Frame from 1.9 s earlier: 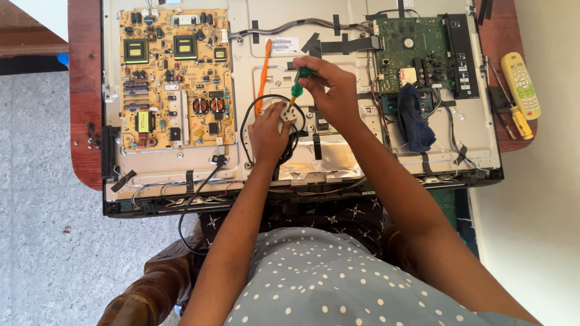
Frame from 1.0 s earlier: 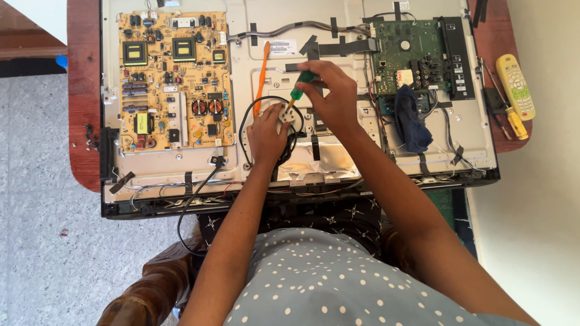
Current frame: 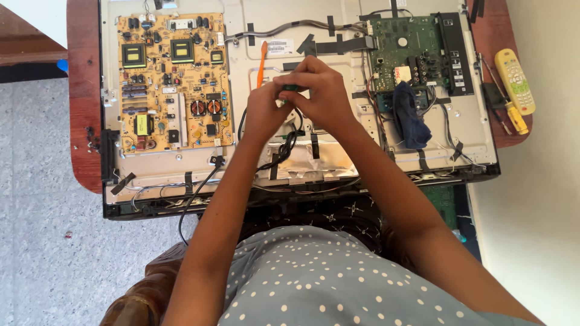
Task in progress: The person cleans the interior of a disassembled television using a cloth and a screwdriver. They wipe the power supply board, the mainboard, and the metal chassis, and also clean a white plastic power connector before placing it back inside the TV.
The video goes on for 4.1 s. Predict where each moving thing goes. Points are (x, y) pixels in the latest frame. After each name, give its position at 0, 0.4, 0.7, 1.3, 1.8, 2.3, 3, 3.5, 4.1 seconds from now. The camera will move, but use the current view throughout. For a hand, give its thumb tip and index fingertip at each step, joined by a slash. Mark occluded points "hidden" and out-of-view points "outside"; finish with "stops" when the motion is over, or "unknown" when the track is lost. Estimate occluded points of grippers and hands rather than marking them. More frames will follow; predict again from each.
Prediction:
left hand: (294, 100)/(291, 86) (292, 101)/(288, 81) (293, 101)/(290, 78) (290, 93)/(290, 73) (300, 92)/(296, 80) (293, 96)/(280, 88) (288, 127)/(277, 102) (289, 125)/(279, 106) (286, 122)/(277, 104)
right hand: (281, 95)/(276, 78) (288, 101)/(274, 89) (287, 104)/(277, 86) (294, 89)/(279, 80) (287, 87)/(283, 74) (285, 101)/(269, 89) (291, 89)/(272, 73) (272, 85)/(278, 62) (291, 80)/(289, 63)

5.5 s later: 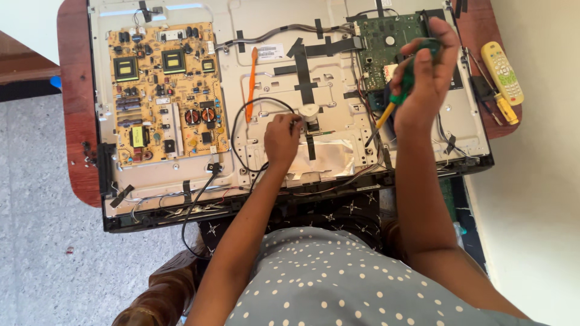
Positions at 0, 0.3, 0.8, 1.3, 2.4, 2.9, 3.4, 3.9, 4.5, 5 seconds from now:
green-handled screwdriver: (397, 98) (416, 100) (389, 99) (368, 115) (322, 103) (323, 113) stops
white three-pin plug with black cord: (308, 112) (252, 65) (298, 98) (313, 114) (313, 112) (322, 110) (315, 111) (321, 104) (315, 92) (317, 93)
metal tweezers: (468, 62) (468, 62) (468, 62) (468, 62) (468, 62) (468, 62) (468, 62) hidden hidden (493, 33)
left hand: (303, 119)/(296, 114) (258, 89)/(268, 82) (291, 128)/(313, 128) (303, 142)/(324, 141) (293, 124)/(304, 141) (300, 125)/(313, 136) (292, 127)/(302, 143) (300, 125)/(310, 133) (297, 115)/(310, 122) (302, 116)/(310, 125)
right hand: (424, 50)/(431, 31) (451, 48)/(459, 29) (353, 85)/(349, 56) (323, 110)/(322, 81) (337, 87)/(341, 89) (333, 116)/(338, 112) (500, 72)/(501, 70) (475, 51)/(492, 54) (471, 51)/(481, 56) (512, 45)/(503, 45)

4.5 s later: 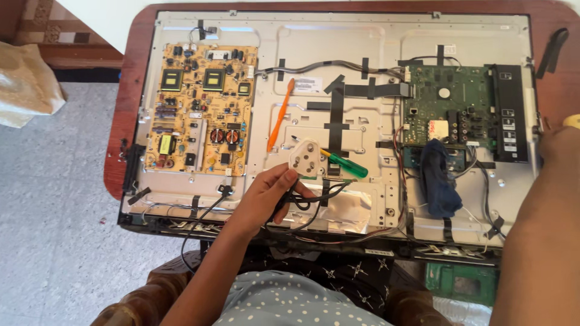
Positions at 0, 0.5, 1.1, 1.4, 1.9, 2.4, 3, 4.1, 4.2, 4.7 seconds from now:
white three-pin plug with black cord: (305, 158) (309, 159) (291, 170) (276, 167) (278, 150) (291, 140) (285, 136) (285, 144) stops
metal tweezers: hidden (574, 119) (329, 219) (301, 222) (307, 181) (308, 159) (295, 153) (294, 153) (295, 152) (300, 158)
left hand: (291, 171)/(308, 179) (295, 174)/(306, 182) (278, 192)/(293, 190) (266, 185)/(276, 195) (275, 167)/(278, 168) (286, 148)/(289, 149) (281, 146)/(282, 149) (285, 150)/(279, 149) (284, 151)/(278, 147) (282, 153)/(277, 144)
right hand: (551, 128)/(564, 135) outside (306, 203)/(315, 202) (289, 208)/(289, 207) (298, 180)/(301, 172) (305, 160)/(308, 154) (296, 156)/(297, 152) (297, 155)/(300, 155) (297, 155)/(302, 155) (304, 157)/(298, 161)

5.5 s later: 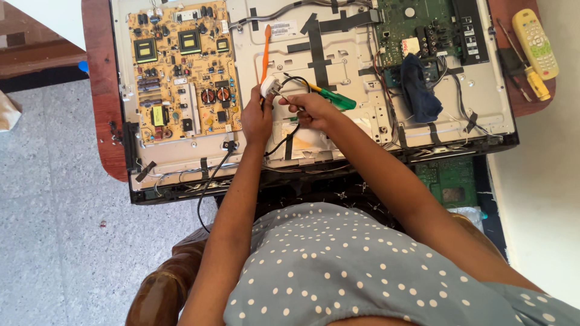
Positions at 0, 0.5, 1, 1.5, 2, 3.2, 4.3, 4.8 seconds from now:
right hand: (290, 98)/(282, 102) (294, 97)/(287, 91) (287, 96)/(285, 90) (291, 100)/(282, 102) (291, 97)/(284, 90) (288, 95)/(284, 93) (290, 97)/(287, 88) (289, 94)/(280, 87)

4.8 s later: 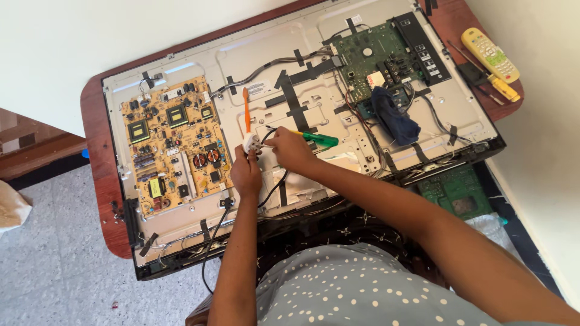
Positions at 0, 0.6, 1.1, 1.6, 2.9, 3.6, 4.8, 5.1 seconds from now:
metal tweezers: (266, 146) (266, 145) (268, 149) (280, 127) (325, 115) stops
dark blue cloth: (393, 117) (393, 117) (393, 117) (393, 117) (260, 134) (260, 148) (277, 146) (260, 143)
left hand: (251, 150)/(249, 148) (258, 151)/(254, 155) (256, 150)/(250, 147) (248, 145)/(249, 142) (251, 147)/(249, 150) (251, 149)/(247, 149) (255, 151)/(241, 137) (272, 160)/(259, 141)
right hand: (274, 149)/(265, 144) (275, 152)/(275, 149) (271, 146)/(271, 151) (293, 137)/(283, 133) (264, 147)/(256, 130) (267, 151)/(255, 136) (273, 130)/(268, 118) (275, 157)/(262, 152)

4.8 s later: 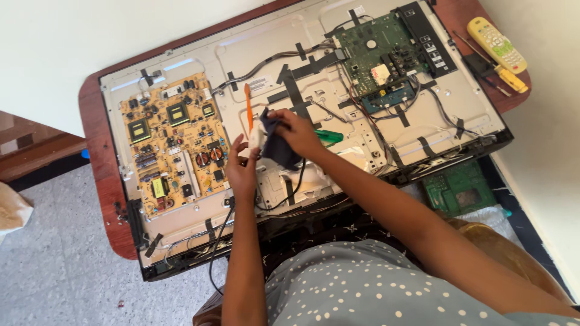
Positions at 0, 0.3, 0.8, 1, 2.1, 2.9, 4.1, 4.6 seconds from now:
white three-pin plug with black cord: (256, 138) (257, 150) (254, 155) (253, 143) hidden (212, 194) (191, 186) (193, 189)
dark blue cloth: (279, 145) (262, 143) (255, 148) (258, 132) (294, 123) (250, 160) (208, 105) (232, 162)
left hand: (257, 150)/(242, 136) (274, 159)/(260, 140) (270, 152)/(254, 138) (272, 155)/(243, 138) (19, 231)/outside (216, 207)/(211, 185) (206, 182)/(200, 180) (203, 181)/(196, 178)
right hand: (275, 129)/(270, 116) (277, 156)/(264, 152) (270, 157)/(258, 156) (265, 147)/(251, 140) (291, 111)/(287, 98) (259, 169)/(249, 159) (221, 121)/(216, 103) (241, 170)/(247, 170)

